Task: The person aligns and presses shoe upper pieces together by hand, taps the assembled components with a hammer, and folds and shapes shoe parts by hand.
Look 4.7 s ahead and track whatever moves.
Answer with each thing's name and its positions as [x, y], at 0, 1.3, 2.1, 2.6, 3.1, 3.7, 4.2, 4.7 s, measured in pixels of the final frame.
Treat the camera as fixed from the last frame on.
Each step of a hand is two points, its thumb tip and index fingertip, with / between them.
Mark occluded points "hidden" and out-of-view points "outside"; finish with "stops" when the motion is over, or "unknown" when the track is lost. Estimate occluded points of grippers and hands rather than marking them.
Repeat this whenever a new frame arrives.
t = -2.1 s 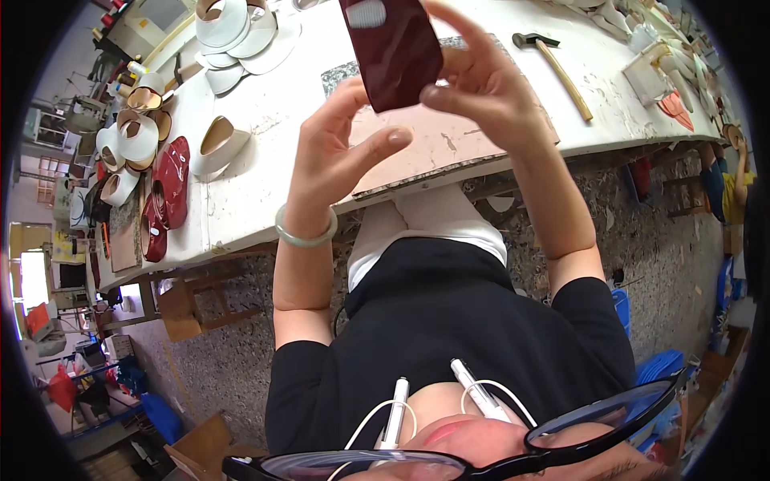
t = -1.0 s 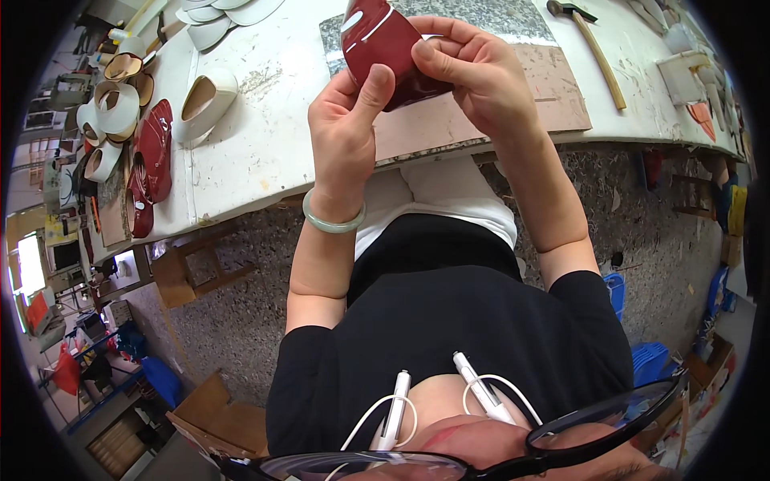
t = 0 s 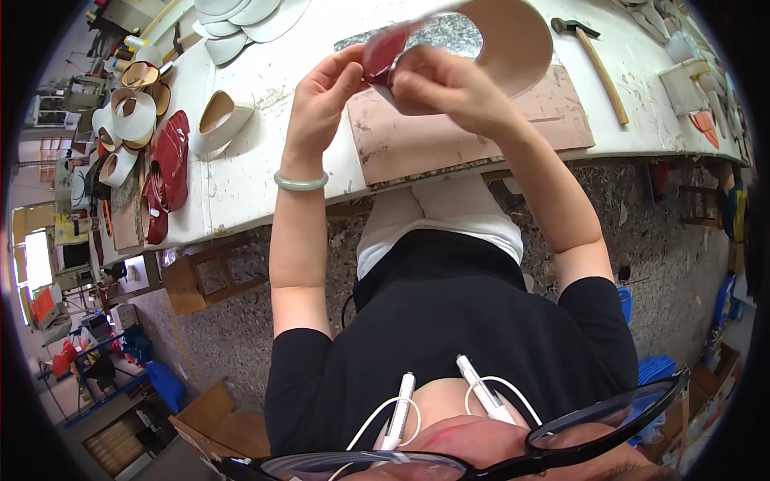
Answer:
glossy red shoe upper with beige lining: [463, 42] [449, 72] [447, 68] [451, 71] [452, 77] [449, 76] [420, 101] [422, 100]
left hand: [356, 66]/[366, 49] [387, 120]/[382, 124] [390, 126]/[389, 126] [374, 113]/[356, 91] [372, 121]/[357, 84] [381, 109]/[360, 87] [348, 119]/[341, 99] [351, 120]/[344, 99]
right hand: [401, 87]/[395, 83] [400, 129]/[392, 113] [406, 123]/[403, 116] [401, 105]/[404, 99] [389, 121]/[393, 108] [394, 116]/[387, 105] [386, 141]/[361, 121] [406, 169]/[381, 138]

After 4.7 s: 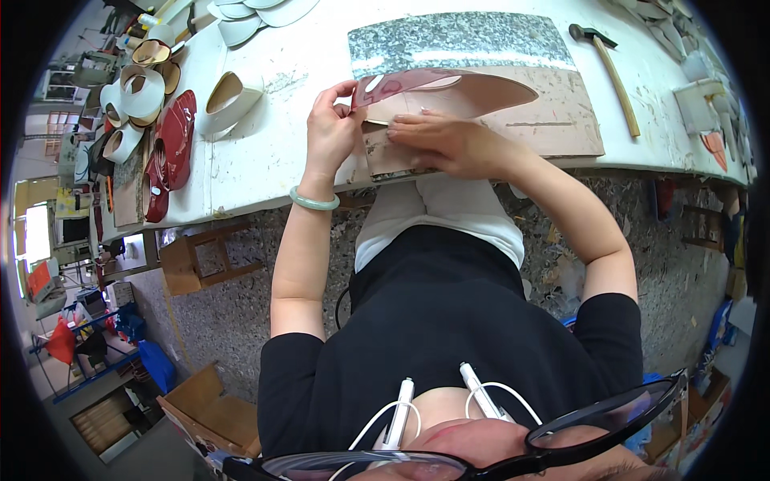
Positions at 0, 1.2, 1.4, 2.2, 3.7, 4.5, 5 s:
glossy red shoe upper with beige lining: [433, 94] [395, 58] [401, 56] [393, 72] [407, 120] [414, 143] [406, 123]
left hand: [360, 108]/[354, 87] [389, 98]/[398, 76] [400, 109]/[404, 81] [420, 136]/[424, 126] [450, 127]/[461, 114] [444, 160]/[456, 129] [449, 153]/[445, 108]
right hand: [412, 161]/[389, 128] [418, 90]/[409, 77] [419, 107]/[409, 91] [435, 129]/[439, 119] [476, 150]/[466, 135] [500, 150]/[502, 153] [496, 137]/[490, 134]

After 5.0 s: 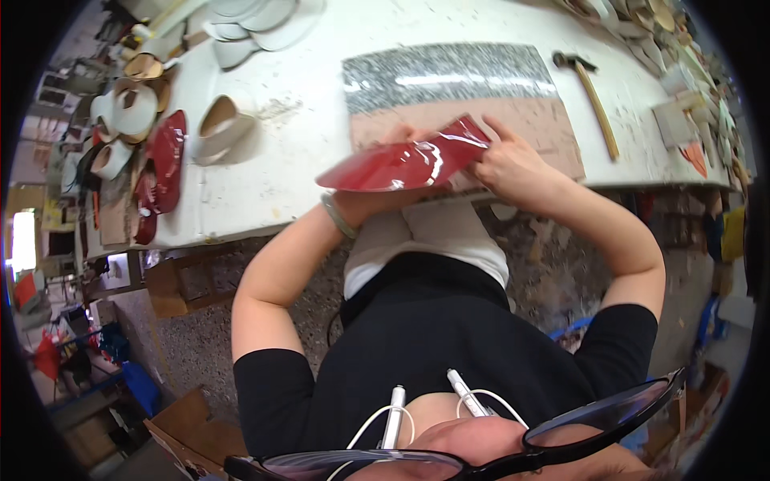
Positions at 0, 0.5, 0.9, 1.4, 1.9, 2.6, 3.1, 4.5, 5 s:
glossy red shoe upper with beige lining: [407, 160] [405, 105] [428, 108] [488, 116] [494, 123] [482, 124] [481, 124] [498, 120] [505, 117]
wooden-handled hammer: [593, 99] [593, 99] [593, 99] [593, 99] [593, 99] [593, 99] [594, 86] [562, 154] [538, 155]
left hand: [446, 190]/[443, 147] [450, 172]/[456, 162] [438, 198]/[449, 195] [409, 162]/[413, 152] [424, 143]/[427, 136] [438, 145]/[430, 125] [455, 93]/[451, 83] [490, 86]/[489, 84] [463, 98]/[471, 85]
right hand: [490, 175]/[483, 172] [480, 162]/[475, 149] [480, 200]/[471, 184] [457, 179]/[448, 163] [515, 185]/[501, 152] [522, 162]/[502, 135] [587, 93]/[597, 90] [551, 160]/[545, 127] [526, 158]/[513, 129]

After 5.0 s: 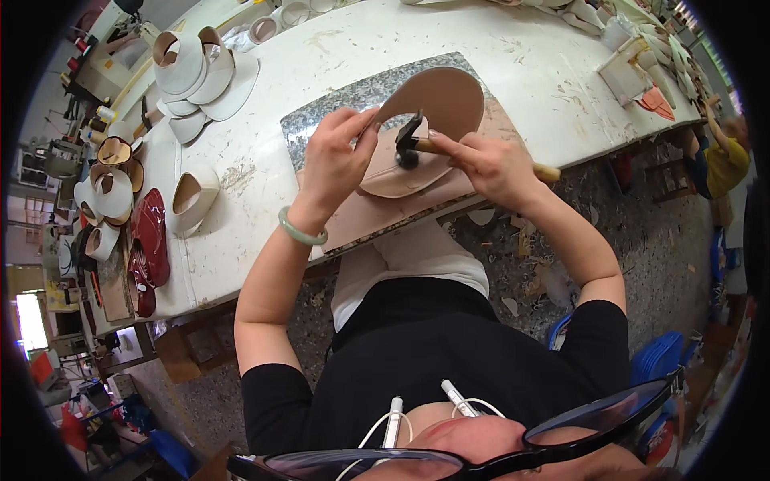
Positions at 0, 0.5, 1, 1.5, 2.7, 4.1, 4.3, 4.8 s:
glossy red shoe upper with beige lining: [421, 130] [367, 140] [292, 201] [304, 205] [129, 320] [139, 286] stops
wooden-handled hammer: [467, 155] [426, 167] [389, 189] [377, 195] [546, 84] [544, 103] stops
red shoe upper with white backing: [192, 198] [192, 198] [192, 198] [192, 198] [192, 198] [187, 199] [208, 112] [381, 171]
left hand: [375, 126]/[379, 111] [326, 190]/[315, 175] [323, 235]/[303, 220] [310, 240]/[314, 239] [131, 314]/[113, 315] [216, 182]/[202, 171] [191, 154]/[187, 133] [316, 187]/[307, 170]
right hand: [458, 161]/[434, 138] [421, 169]/[382, 157] [395, 192]/[358, 184] [389, 196]/[349, 186] [542, 90]/[545, 85] [564, 447]/[558, 479] [434, 196]/[418, 149] [341, 204]/[334, 185]

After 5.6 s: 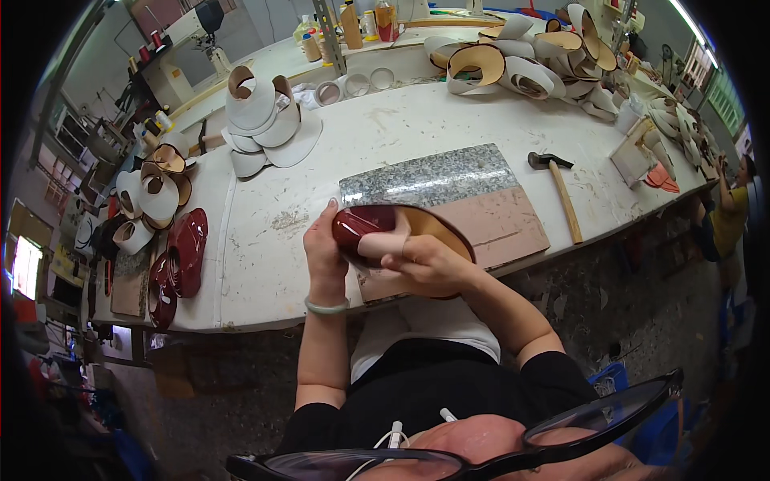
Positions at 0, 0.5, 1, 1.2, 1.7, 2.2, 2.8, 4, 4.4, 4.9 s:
red shoe upper with white backing: [403, 244] [407, 227] [397, 222] [397, 210] [405, 223] [404, 200] [409, 211] [440, 216] [425, 210] [447, 223]
left hand: [333, 198]/[354, 212] [393, 280]/[402, 265] [351, 224]/[369, 198] [362, 209]/[370, 178] [404, 261]/[407, 250] [397, 261]/[398, 258] [402, 277]/[406, 276] [409, 284]/[411, 284] [407, 290]/[413, 286] [412, 300]/[417, 301]
right hand: [384, 262]/[373, 253] [451, 182]/[428, 196] [437, 182]/[414, 169] [435, 167]/[414, 155] [428, 268]/[428, 257] [426, 270]/[429, 263] [427, 282]/[428, 278] [433, 266]/[433, 267] [436, 252]/[429, 246] [440, 295]/[436, 294]

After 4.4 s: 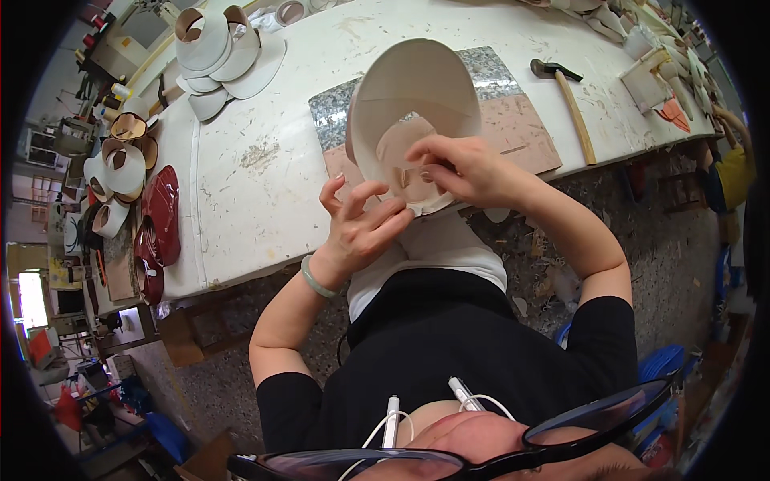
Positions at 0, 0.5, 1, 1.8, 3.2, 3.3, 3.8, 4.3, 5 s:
red shoe upper with white backing: [413, 123] [441, 137] [440, 135] [403, 168] [405, 155] [409, 155] [419, 174] [413, 205] [391, 259]
left hand: [398, 220]/[405, 216] [405, 231]/[411, 232] [405, 230]/[413, 228] [416, 203]/[413, 195] [386, 198]/[391, 182] [386, 208]/[393, 195] [398, 203]/[409, 197] [439, 273]/[435, 263] [412, 282]/[412, 280]
right hand: [430, 172]/[421, 166] [438, 223]/[433, 222] [440, 211]/[442, 206] [454, 223]/[457, 183] [459, 174]/[435, 166] [462, 172]/[437, 163] [482, 165]/[457, 161] [457, 283]/[453, 251] [453, 316]/[459, 295]

